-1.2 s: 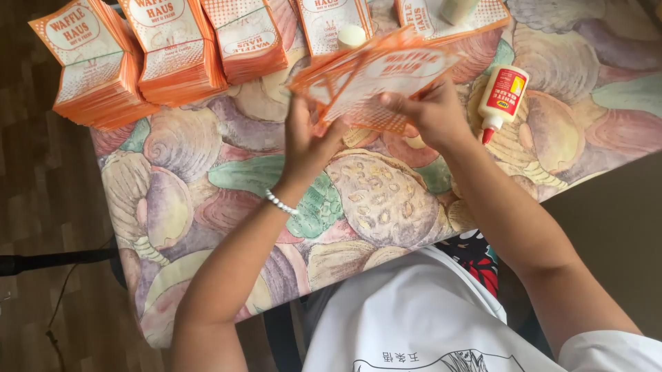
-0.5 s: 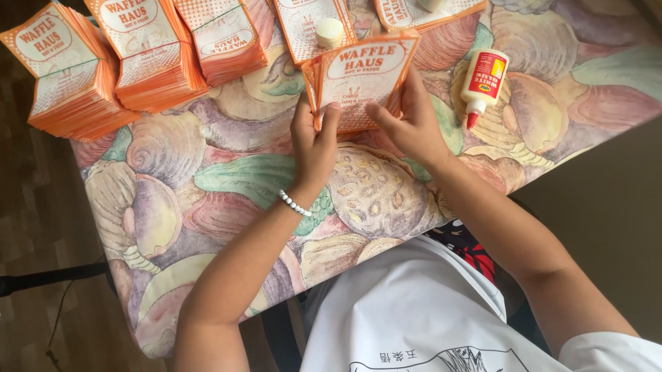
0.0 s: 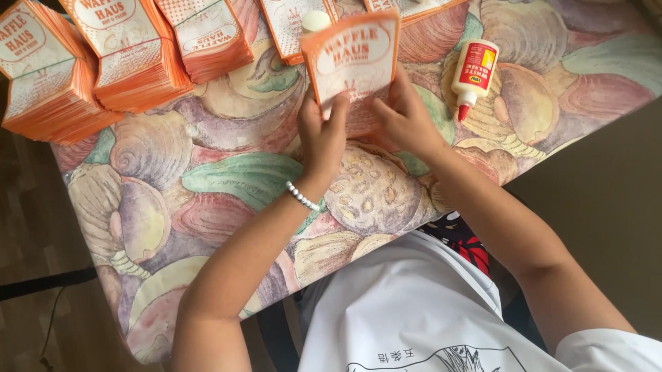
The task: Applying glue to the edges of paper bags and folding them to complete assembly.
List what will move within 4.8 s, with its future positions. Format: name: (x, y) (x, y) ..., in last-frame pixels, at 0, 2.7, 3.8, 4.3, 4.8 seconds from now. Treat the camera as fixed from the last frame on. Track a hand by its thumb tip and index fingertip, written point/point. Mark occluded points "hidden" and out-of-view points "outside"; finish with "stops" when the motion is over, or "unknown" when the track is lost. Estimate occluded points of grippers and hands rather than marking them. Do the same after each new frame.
stack of orange and white paper bags: (354, 74) (373, 93) stops
left hand: (345, 97)/(340, 74) outside (295, 12)/(298, 13) (298, 16)/(299, 11) (314, 10)/outside
right hand: (367, 102)/(368, 59) (328, 0)/outside unknown

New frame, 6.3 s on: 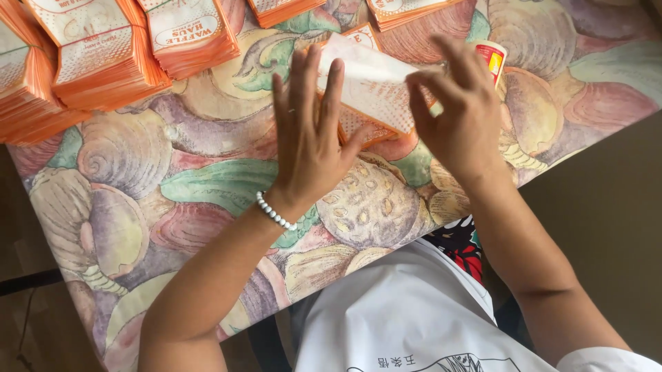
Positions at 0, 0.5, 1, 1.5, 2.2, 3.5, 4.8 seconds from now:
white glue bottle with red nozzle: (490, 62) (490, 62) (469, 65) (474, 112) (484, 196) (432, 198) (467, 181)
Waffle Haus paper bag: (367, 83) (349, 121) (356, 128) (334, 154) (371, 142) stops
left hand: (373, 121)/(340, 67) (323, 196)/(325, 182) (335, 200)/(362, 176) (337, 208)/(369, 173) (343, 219)/(393, 162) (344, 222)/(387, 166) (347, 219)/(393, 152)
right hand: (409, 80)/(411, 87) (392, 150)/(389, 103) (456, 82)/(460, 77) (577, 145)/(576, 117) (452, 204)/(502, 165) (405, 190)/(428, 186) (447, 174)/(463, 165)

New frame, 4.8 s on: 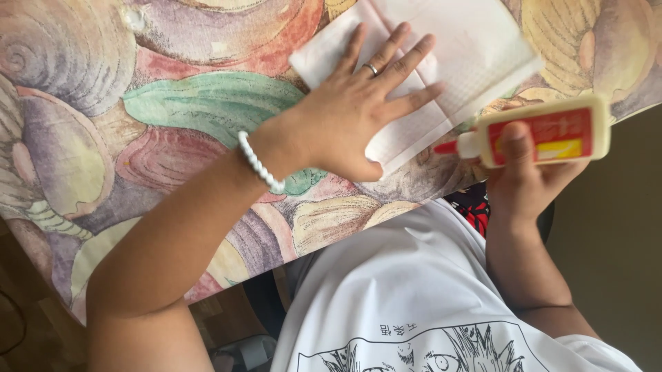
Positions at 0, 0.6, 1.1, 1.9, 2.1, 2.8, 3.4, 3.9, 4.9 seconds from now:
white glue bottle with red nozzle: (536, 136) (637, 97) (565, 170) (474, 191) (526, 167) (454, 198) (542, 163) (589, 142) (606, 18)
Waffle Haus paper bag: (416, 74) (378, 109) (392, 86) (390, 89) (391, 88) (389, 86) (389, 86) (391, 86) (403, 91)
left hand: (371, 169)/(445, 89) (392, 171)/(399, 121) (407, 173)/(428, 120) (397, 184)/(427, 138) (391, 183)/(428, 137) (391, 180)/(424, 136) (388, 180)/(427, 134) (389, 181)/(426, 136) (393, 172)/(429, 161)
right hand: (516, 125)/(529, 114) (631, 84)/(592, 98) (521, 162)/(550, 142) (437, 189)/(449, 168) (494, 147)/(520, 140) (429, 192)/(441, 168) (516, 140)/(545, 144) (565, 120)/(607, 129) (594, 18)/(637, 8)

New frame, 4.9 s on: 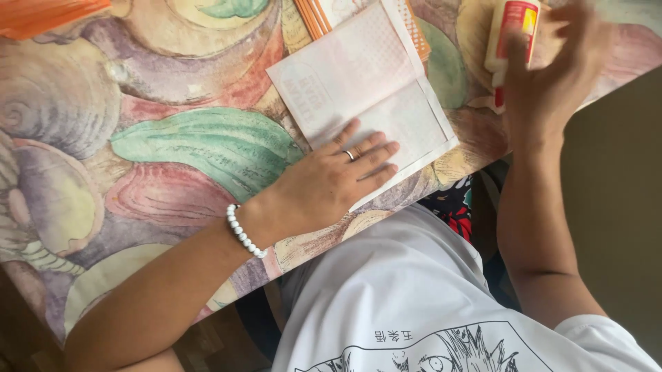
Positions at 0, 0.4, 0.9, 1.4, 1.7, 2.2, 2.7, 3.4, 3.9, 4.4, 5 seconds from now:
Waffle Haus paper bag: (362, 109) (370, 104) (408, 167) (426, 133) (419, 123) (414, 148) (413, 141) (420, 167) (399, 111) (400, 129) (408, 132)
left hand: (362, 181)/(394, 169) (362, 185)/(393, 179) (271, 35)/(300, 56) (375, 150)/(362, 164) (371, 143)/(377, 115) (372, 123)/(375, 105) (362, 124)/(364, 108) (381, 157)/(389, 140) (265, 118)/(293, 56) (336, 108)/(336, 99) (335, 106)/(337, 95)
right hand: (518, 33)/(548, 23) (416, 108)/(433, 31) (452, 131)/(438, 125) (604, 99)/(483, 7) (439, 108)/(487, 30) (427, 133)/(504, 40) (463, 109)/(484, 84) (477, 122)/(478, 117) (449, 142)/(490, 57) (467, 104)/(521, 42) (483, 100)/(535, 35)

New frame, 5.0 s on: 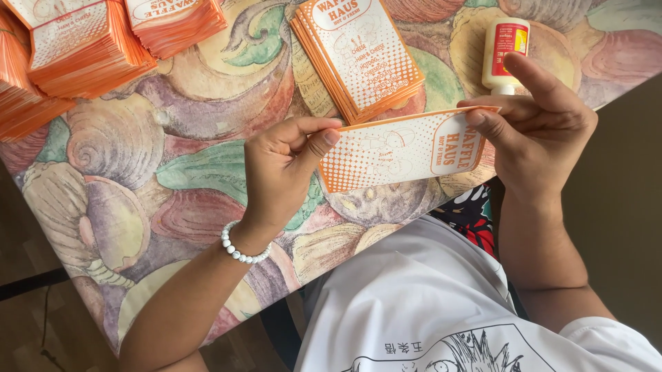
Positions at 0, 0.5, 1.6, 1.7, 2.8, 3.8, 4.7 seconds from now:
Waffle Haus paper bag: (403, 150) (410, 170) (389, 178) (391, 179) hidden hidden hidden
Waffle Haus paper bag: hidden hidden hidden hidden hidden (340, 100) (381, 110)
left hand: (335, 132)/(337, 122) (355, 182)/(354, 141) (353, 224)/(357, 178) (354, 224)/(359, 179) (360, 207)/(379, 177) (352, 135)/(367, 112) (370, 185)/(382, 141)
right hand: (473, 116)/(513, 56) (433, 112)/(431, 91) (397, 151)/(399, 153) (435, 129)/(413, 124) outside (388, 139)/(380, 137) (486, 65)/(495, 56)

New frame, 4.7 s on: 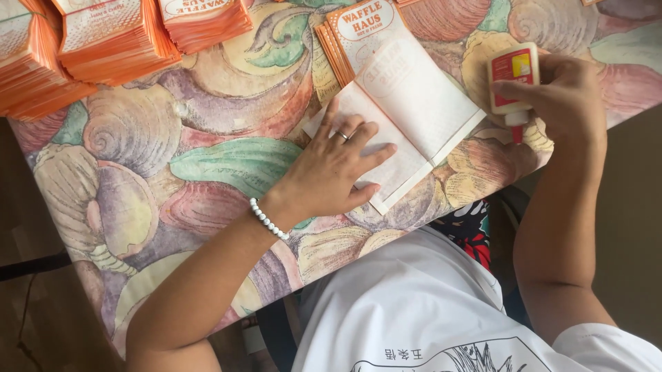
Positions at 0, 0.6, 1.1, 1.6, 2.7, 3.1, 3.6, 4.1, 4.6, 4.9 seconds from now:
white glue bottle with red nozzle: (514, 84) (516, 165) (440, 198) (439, 202) (459, 195) (452, 200) (494, 170) (586, 140) (577, 169) (470, 204)
Waffle Haus paper bag: (395, 119) (398, 118) (398, 122) (397, 121) (395, 121) (394, 120) (392, 121) (390, 138) (398, 129) (395, 122)
left hand: (378, 190)/(393, 148) (376, 202)/(410, 152) (380, 206)/(410, 154) (378, 207)/(407, 153) (379, 201)/(411, 150) (381, 206)/(409, 151) (379, 201)/(411, 144) (391, 197)/(402, 161) (390, 204)/(413, 179) (405, 200)/(424, 162)
right hand: (496, 85)/(504, 77) (482, 166)/(501, 140) (407, 203)/(410, 188) (406, 204)/(418, 190) (433, 185)/(446, 178) (423, 196)/(438, 186) (472, 158)/(483, 151) (596, 143)/(559, 132) (552, 160)/(583, 147) (434, 202)/(449, 190)

